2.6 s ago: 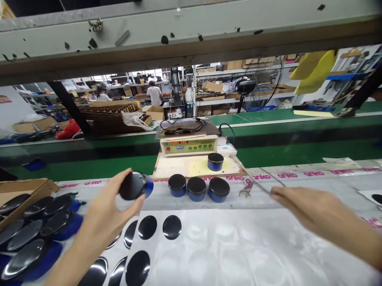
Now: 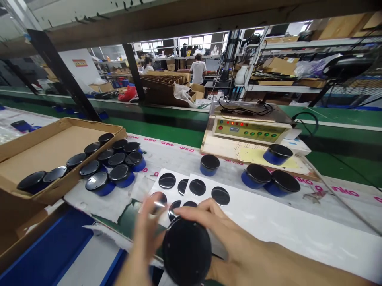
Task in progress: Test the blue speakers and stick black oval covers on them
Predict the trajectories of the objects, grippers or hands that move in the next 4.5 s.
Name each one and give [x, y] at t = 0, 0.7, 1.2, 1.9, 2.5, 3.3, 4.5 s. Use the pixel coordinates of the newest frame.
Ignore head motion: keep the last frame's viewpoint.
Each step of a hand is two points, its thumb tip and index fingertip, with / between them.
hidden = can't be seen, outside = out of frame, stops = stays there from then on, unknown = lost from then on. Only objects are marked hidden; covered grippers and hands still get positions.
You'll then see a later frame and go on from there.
blue speaker with black top: [187, 250] [176, 180] [222, 217] [223, 221] [235, 225] [230, 219] [229, 216]
black oval cover: [190, 207] [192, 212] [258, 223] [232, 225] [238, 226] [238, 217] [230, 215]
right hand: [203, 264]/[181, 206] [191, 213]/[194, 205] [270, 228]/[282, 232] [243, 217]/[246, 233] [253, 230]/[254, 237] [252, 216]/[252, 228] [240, 213]/[245, 227]

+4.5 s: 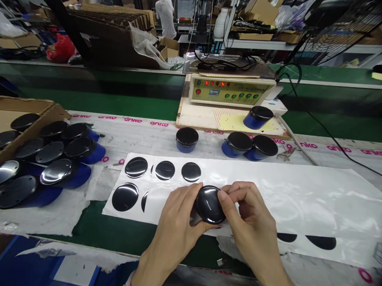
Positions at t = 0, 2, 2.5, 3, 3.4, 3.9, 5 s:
blue speaker with black top: [209, 206] [110, 86] stops
blue speaker with black top: [237, 145] [237, 145] [237, 145] [237, 145] [237, 145] [237, 145] [277, 208]
blue speaker with black top: [262, 148] hidden [152, 175] [158, 176] [159, 177] [220, 203] [232, 193]
black oval cover: [211, 204] [108, 82] stops
black oval cover: [191, 172] [191, 172] [191, 175] [188, 177] [207, 170] [298, 144] [328, 153]

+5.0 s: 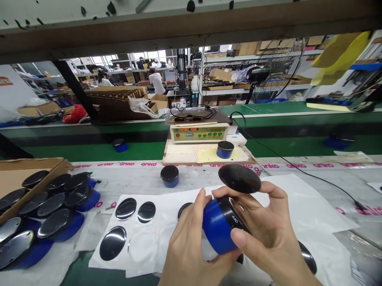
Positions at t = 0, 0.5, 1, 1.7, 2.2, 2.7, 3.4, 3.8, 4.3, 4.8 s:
blue speaker with black top: [169, 176] [169, 176] [169, 176] [169, 176] [169, 176] [169, 176] [169, 176] [169, 176] [169, 176] [152, 196]
blue speaker with black top: [224, 224] [226, 229] [147, 136] [133, 146] stops
blue speaker with black top: [185, 212] [185, 212] [185, 212] [192, 235] [188, 238] [187, 236] [186, 230] [189, 234] [147, 144] [130, 147]
black oval cover: [239, 178] [241, 192] [226, 209] [206, 233] [197, 236] [196, 236] [194, 233] [191, 235] [157, 186] [128, 144]
black oval cover: [146, 211] [146, 211] [146, 211] [146, 211] [146, 211] [146, 211] [146, 211] [146, 211] [170, 200] [172, 203]
white backing sheet, nearly empty: [242, 218] [242, 218] [242, 218] [242, 218] [242, 218] [242, 218] [242, 218] [233, 220] [251, 220] [249, 217]
left hand: [227, 236]/[203, 191] [229, 242]/[213, 203] [155, 137]/[148, 130] [202, 259]/[184, 219] [201, 255]/[186, 217] [202, 251]/[186, 217] [197, 250]/[188, 211] [192, 248]/[202, 221] [162, 138]/[158, 132] [164, 205]/[149, 179]
right hand: [238, 223]/[252, 188] [235, 223]/[257, 206] unknown

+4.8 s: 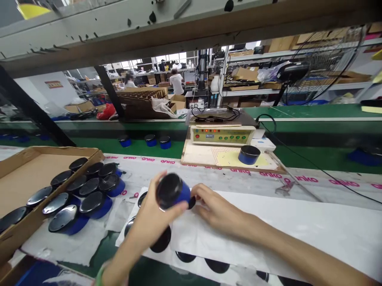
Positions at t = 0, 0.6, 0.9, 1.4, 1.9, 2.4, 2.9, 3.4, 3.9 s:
blue speaker with black top: [173, 192] [198, 241] [201, 243] [199, 245] [199, 237] stops
black oval cover: [192, 202] [188, 200] [192, 204] [195, 211] [202, 220] [202, 217] [197, 233] stops
left hand: [185, 203]/[171, 175] [197, 260]/[192, 219] [198, 261]/[193, 219] [199, 260]/[194, 222] [182, 251]/[190, 226] [182, 249]/[184, 217] [197, 251]/[186, 215] stops
right hand: [197, 208]/[189, 202] [188, 213]/[182, 195] [188, 209]/[186, 202] [199, 208]/[199, 211] [210, 214]/[213, 221] [207, 212]/[209, 222] [203, 217]/[212, 235] [198, 218]/[208, 233] [198, 220]/[208, 235]

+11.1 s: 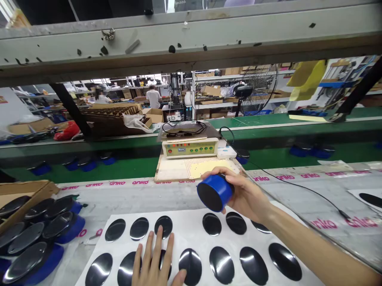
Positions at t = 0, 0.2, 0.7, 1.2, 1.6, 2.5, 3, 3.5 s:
blue speaker with black top: [215, 192] [214, 195] [158, 207] [134, 276] [160, 270] [176, 256] stops
black oval cover: [190, 266] [195, 265] [177, 268] [190, 269] [201, 270] [193, 258] [175, 251] [175, 251]
white sheet full of black oval covers: [209, 250] [215, 251] [203, 239] [235, 249] stops
left hand: [175, 259]/[172, 235] [178, 259]/[176, 234] [186, 270]/[174, 236] [144, 272]/[123, 241] [171, 267]/[151, 240] [185, 269]/[167, 234] [189, 269]/[167, 234] [189, 267]/[167, 233]
right hand: [224, 176]/[213, 175] [223, 178]/[212, 176] [162, 199]/[156, 195] [121, 276]/[104, 280] [207, 281]/[193, 263] [199, 248]/[207, 254] [182, 234]/[188, 248] [181, 237]/[187, 250]

